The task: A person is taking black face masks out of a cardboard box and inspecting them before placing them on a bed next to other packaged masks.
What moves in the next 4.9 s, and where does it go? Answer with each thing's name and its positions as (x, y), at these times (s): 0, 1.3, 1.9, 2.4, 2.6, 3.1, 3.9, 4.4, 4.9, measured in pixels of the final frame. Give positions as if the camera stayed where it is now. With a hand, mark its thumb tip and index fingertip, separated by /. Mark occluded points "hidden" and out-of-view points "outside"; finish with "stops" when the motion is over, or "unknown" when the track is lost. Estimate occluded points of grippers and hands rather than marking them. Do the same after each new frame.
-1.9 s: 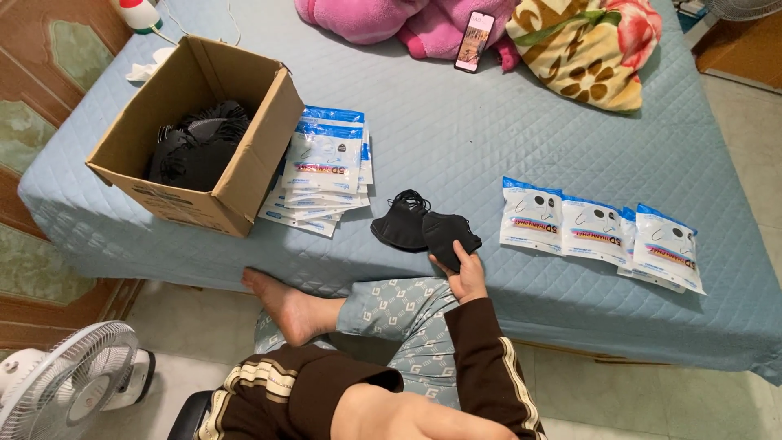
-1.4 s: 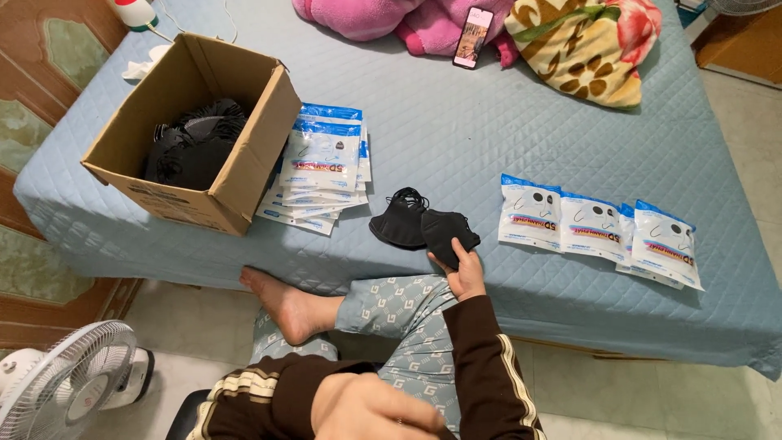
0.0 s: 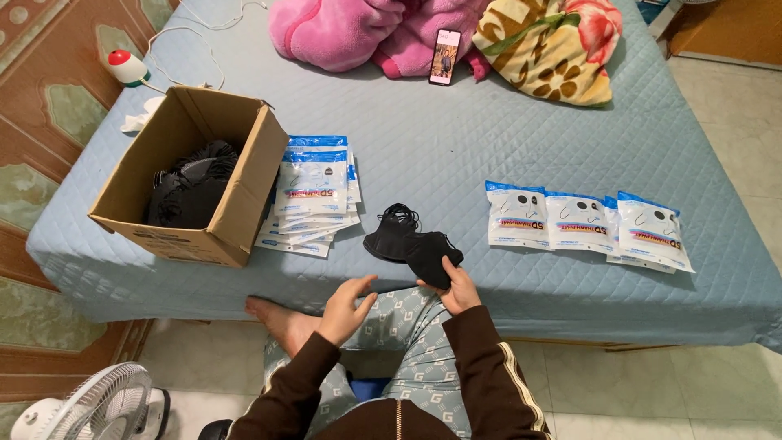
stack of black face masks: (433, 258) (449, 253) (450, 246) (438, 252) (434, 253) (422, 255) (421, 258) (421, 258) (432, 249)
black face mask: hidden (412, 225) (398, 234) stops
left hand: (375, 295)/(375, 277) (388, 236)/(389, 230) (371, 243)/(373, 234) (374, 245)/(373, 234) (375, 243)/(372, 227) (398, 267)/(385, 218) (400, 270)/(390, 225) (399, 269)/(390, 225) (397, 264)/(387, 223)
right hand: (445, 255)/(432, 256) (452, 252)/(448, 250) (456, 249)/(452, 251) (444, 255)/(440, 253) (441, 256)/(437, 254) (431, 257)/(428, 255) (429, 260)/(427, 257) (430, 259)/(428, 254) (437, 253)/(437, 250)

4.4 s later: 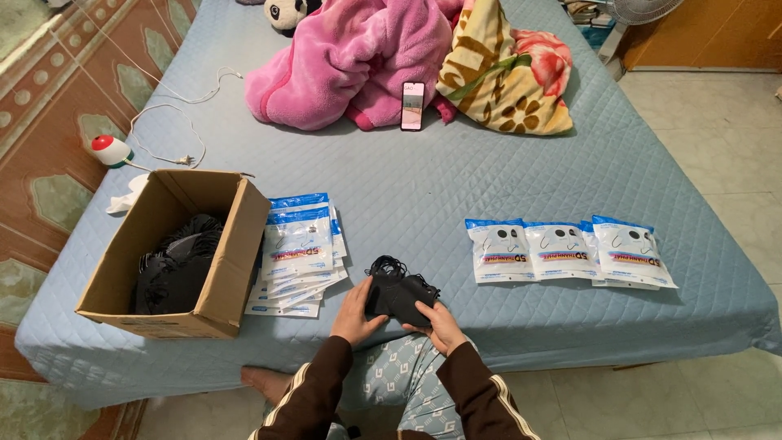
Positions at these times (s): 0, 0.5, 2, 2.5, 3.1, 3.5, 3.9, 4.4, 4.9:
stack of black face masks: (408, 302) (417, 293) (415, 297) (421, 296) (440, 281) (435, 282) (432, 283) (425, 286) (411, 296)
black face mask: hidden hidden hidden (399, 289) (381, 286) (381, 287) (382, 287) (381, 288) (376, 290)
left hand: (387, 318)/(372, 275) (383, 313)/(369, 273) (387, 298)/(389, 293) (378, 296)/(381, 287) (354, 294)/(355, 284) stops
right hand: (416, 302)/(415, 297) (422, 297)/(422, 293) (414, 303)/(413, 296) (425, 294)/(421, 294) (446, 286)/(445, 283) (443, 286)/(442, 283) (440, 287)/(439, 283) (433, 289)/(431, 286) (419, 297)/(416, 292)

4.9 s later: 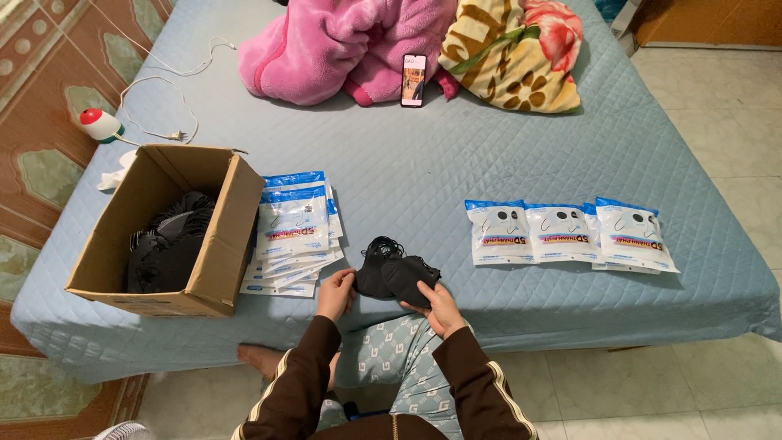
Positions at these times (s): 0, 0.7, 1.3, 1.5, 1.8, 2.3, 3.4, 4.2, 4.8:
stack of black face masks: (411, 280) (411, 279) (411, 278) (410, 278) (406, 278) (406, 279) (415, 279) (428, 265) (425, 268)
left hand: (350, 275)/(355, 273) (350, 277)/(354, 275) (348, 279)/(348, 268) (352, 279)/(355, 268) (384, 283)/(375, 265) (385, 285)/(376, 263) (372, 278)/(374, 277) (356, 281)/(352, 268) (353, 276)/(352, 271)
right hand: (419, 281)/(416, 276) (418, 282)/(414, 275) (416, 284)/(415, 277) (413, 286)/(413, 277) (411, 287)/(411, 277) (410, 288)/(410, 276) (416, 280)/(416, 273) (433, 272)/(435, 267) (430, 273)/(432, 270)

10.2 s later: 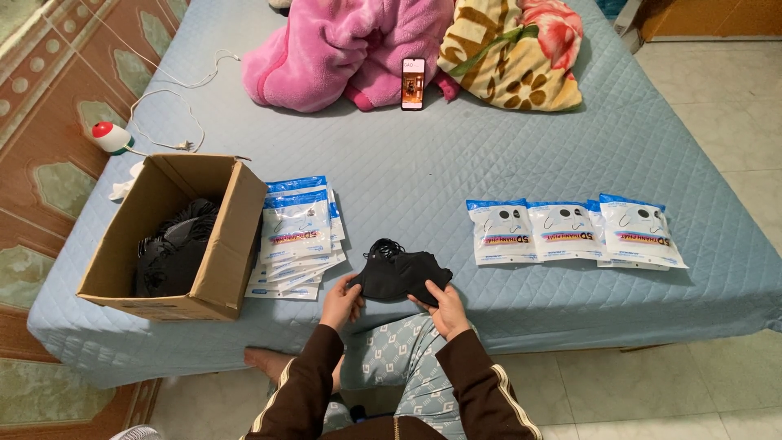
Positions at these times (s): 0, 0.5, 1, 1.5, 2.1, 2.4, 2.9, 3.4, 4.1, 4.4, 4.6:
black face mask: hidden hidden hidden hidden hidden hidden hidden hidden (397, 268) (394, 265) (374, 254)
left hand: (357, 285)/(357, 276) (357, 285)/(357, 276) (357, 285)/(357, 277) (357, 286)/(357, 278) (357, 285)/(357, 277) (356, 285)/(356, 276) (367, 278)/(363, 265) (395, 279)/(384, 256) (392, 280)/(390, 277) (375, 273)/(374, 270) (355, 267)/(354, 265)

